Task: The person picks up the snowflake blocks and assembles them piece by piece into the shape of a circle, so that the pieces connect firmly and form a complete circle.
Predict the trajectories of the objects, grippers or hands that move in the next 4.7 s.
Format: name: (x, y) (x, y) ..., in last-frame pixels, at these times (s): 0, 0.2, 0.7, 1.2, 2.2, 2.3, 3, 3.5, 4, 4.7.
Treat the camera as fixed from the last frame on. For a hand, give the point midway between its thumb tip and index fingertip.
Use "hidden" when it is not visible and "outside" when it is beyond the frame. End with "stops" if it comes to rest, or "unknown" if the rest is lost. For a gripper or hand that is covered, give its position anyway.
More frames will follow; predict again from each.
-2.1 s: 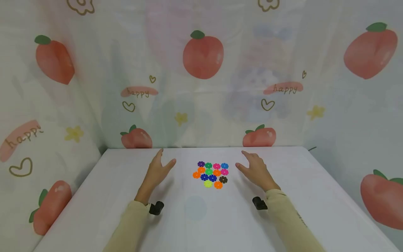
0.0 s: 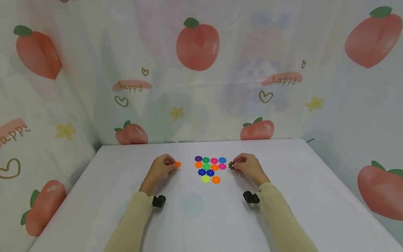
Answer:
orange snowflake block: (178, 165) (179, 165) (186, 164) (195, 166) (200, 165) (200, 165) (201, 164) (194, 162) stops
brown snowflake block: (232, 165) (229, 164) (224, 163) (217, 162) (206, 165) (206, 165) (207, 164) (200, 161) stops
pink snowflake block: (222, 167) (222, 167) (222, 167) (222, 167) (222, 167) (222, 167) (222, 167) (222, 167) (221, 165) (231, 167)
left hand: (183, 165) (185, 165) (191, 164) (200, 166) (206, 168) (206, 168) (206, 166) (201, 163) stops
right hand: (241, 163) (238, 161) (233, 160) (226, 159) (215, 162) (215, 163) (216, 159) (226, 156) (228, 165) (239, 164)

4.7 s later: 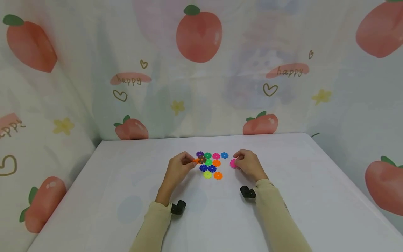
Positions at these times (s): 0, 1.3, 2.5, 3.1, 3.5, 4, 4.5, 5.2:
orange snowflake block: (196, 161) (200, 160) (199, 159) (200, 158) (200, 159) (202, 159) (193, 169) (185, 168)
brown snowflake block: (202, 160) (206, 158) (205, 158) (206, 158) (206, 158) (207, 158) (196, 166) (189, 164)
pink snowflake block: (234, 163) (213, 158) (213, 158) (212, 157) (211, 157) (210, 157) (201, 162) (193, 159)
right hand: (242, 160) (221, 159) (220, 159) (220, 158) (218, 158) (218, 157) (210, 161) (209, 161)

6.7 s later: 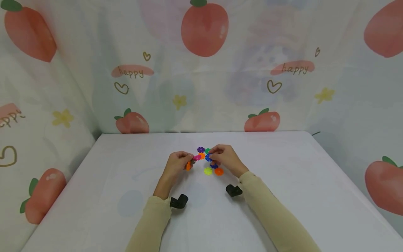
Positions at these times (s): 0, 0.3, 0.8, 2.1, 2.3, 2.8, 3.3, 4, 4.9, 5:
orange snowflake block: (188, 166) (188, 166) (190, 168) (192, 177) (191, 178) (190, 181) (188, 181) stops
brown snowflake block: (192, 162) (192, 163) (193, 164) (194, 170) (192, 171) (190, 173) stops
pink snowflake block: (197, 157) (197, 158) (198, 160) (197, 164) (196, 165) (194, 168) stops
dark blue snowflake block: (208, 157) (207, 157) (205, 158) (202, 160) (201, 161) (198, 162) (197, 163) (197, 164) stops
left hand: (200, 155) (200, 156) (202, 157) (204, 162) (204, 161) (203, 161) (202, 160) (202, 162) stops
right hand: (216, 154) (214, 153) (212, 154) (209, 156) (207, 157) (206, 158) (213, 168) (219, 168) (213, 165) (213, 166)

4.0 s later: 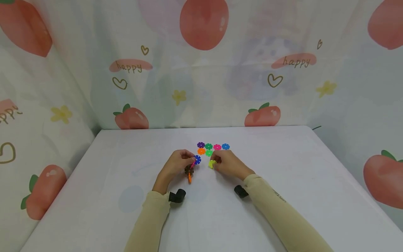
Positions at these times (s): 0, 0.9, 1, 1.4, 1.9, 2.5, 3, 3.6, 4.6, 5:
orange snowflake block: (190, 178) (191, 179) (190, 179) (192, 181) (196, 181) (199, 183) stops
brown snowflake block: (189, 171) (191, 172) (190, 172) (192, 173) (194, 174) (195, 178) stops
yellow snowflake block: (212, 164) (207, 160) (207, 161) (205, 160) stops
orange snowflake block: hidden hidden hidden hidden hidden hidden hidden (220, 166) (220, 162) (213, 158)
right hand: (219, 164) (213, 161) (213, 161) (212, 162) (210, 158) (208, 158) (214, 159) (227, 167) (228, 158) (220, 155)

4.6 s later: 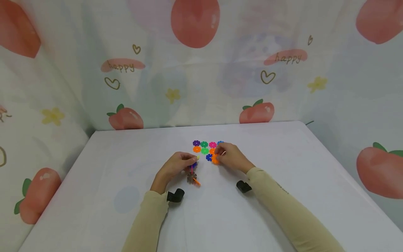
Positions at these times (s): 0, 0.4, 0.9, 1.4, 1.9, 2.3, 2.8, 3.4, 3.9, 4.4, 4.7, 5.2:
orange snowflake block: (197, 183) (197, 182) (197, 183) (196, 184) (202, 182) (203, 184) (203, 185) (202, 187) (202, 187) stops
brown snowflake block: (192, 178) (192, 177) (192, 178) (191, 179) (196, 178) (196, 181) (195, 182) (196, 184) (196, 184) stops
pink snowflake block: (192, 170) (192, 170) (192, 170) (191, 172) (194, 171) (192, 175) (191, 177) (192, 178) (192, 179) stops
dark blue snowflake block: (194, 165) (194, 165) (194, 165) (193, 167) (193, 165) (190, 169) (189, 170) (190, 172) (190, 173) stops
yellow snowflake block: (197, 159) (197, 158) (198, 159) (198, 159) (196, 160) (193, 162) (192, 163) (192, 164) (192, 165) stops
orange snowflake block: (215, 160) (208, 156) (203, 156) (202, 156) (200, 154) (197, 156) (195, 158) (195, 159) (195, 160) stops
dark blue snowflake block: (209, 157) hidden hidden hidden hidden hidden (210, 157) (213, 159) (213, 158) (206, 158) (204, 158) (201, 159)
right hand: (223, 156) (215, 153) (211, 153) (209, 154) (207, 152) (206, 151) (214, 153) (220, 158) (220, 157) (213, 159) (212, 159) (208, 160)

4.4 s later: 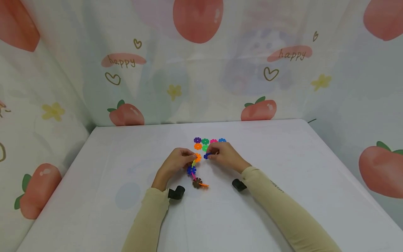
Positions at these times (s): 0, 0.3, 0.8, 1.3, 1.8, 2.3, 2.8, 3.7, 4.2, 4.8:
orange snowflake block: (197, 158) (197, 158) (196, 160) (196, 161) (194, 160) (193, 160) stops
dark blue snowflake block: (207, 156) (205, 156) (202, 157) (200, 157) (197, 154) stops
light blue snowflake block: (222, 140) (222, 140) (222, 140) (222, 140) (222, 140) (222, 141) (222, 141) (222, 143) (224, 143) (215, 146)
right hand: (215, 156) (213, 157) (210, 157) (208, 158) (210, 148) (219, 139) (228, 140) (228, 144) (232, 143) (223, 145)

